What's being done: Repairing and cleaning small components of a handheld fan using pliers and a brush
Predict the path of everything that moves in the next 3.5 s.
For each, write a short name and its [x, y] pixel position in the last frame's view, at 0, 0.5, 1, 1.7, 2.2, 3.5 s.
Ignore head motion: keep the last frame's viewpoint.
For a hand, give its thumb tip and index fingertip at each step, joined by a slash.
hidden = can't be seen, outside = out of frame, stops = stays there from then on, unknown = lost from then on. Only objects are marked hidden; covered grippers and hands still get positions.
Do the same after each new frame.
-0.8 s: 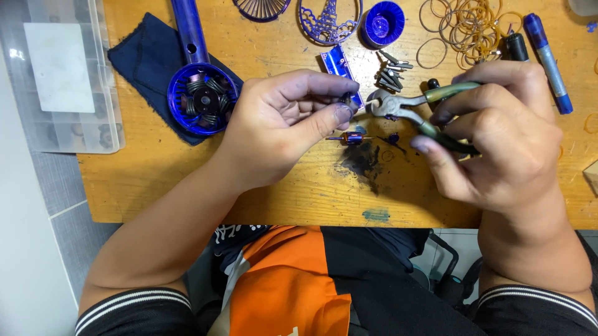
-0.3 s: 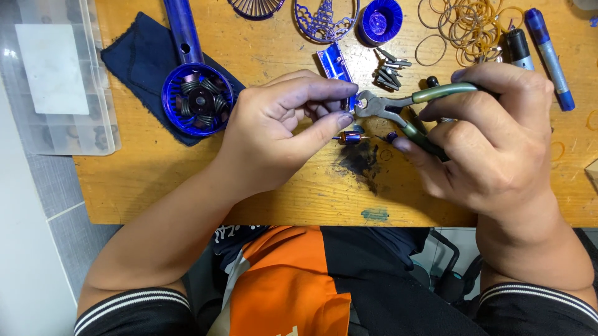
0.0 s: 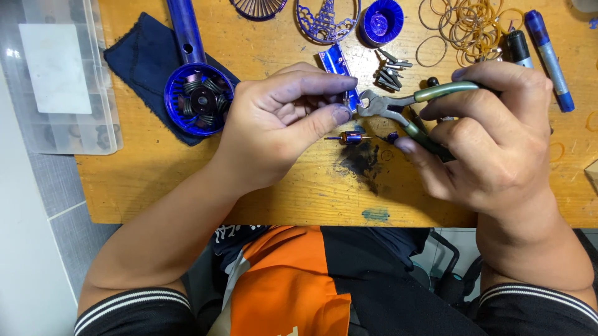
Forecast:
green-handled cutting pliers: [394, 108] [394, 115] [393, 117] [424, 91] [413, 105] [393, 124]
small dark motor part: [349, 99] [353, 109] [352, 111] [346, 100] [349, 110] [351, 118]
left hand: [344, 116]/[351, 87] [349, 122]/[355, 93] [349, 123]/[357, 97] [350, 121]/[351, 90] [351, 131]/[353, 97] [353, 139]/[350, 103]
right hand: [399, 135]/[440, 136] [397, 142]/[435, 142] [402, 140]/[439, 144] [431, 117]/[467, 123] [421, 133]/[455, 135] [400, 159]/[443, 151]

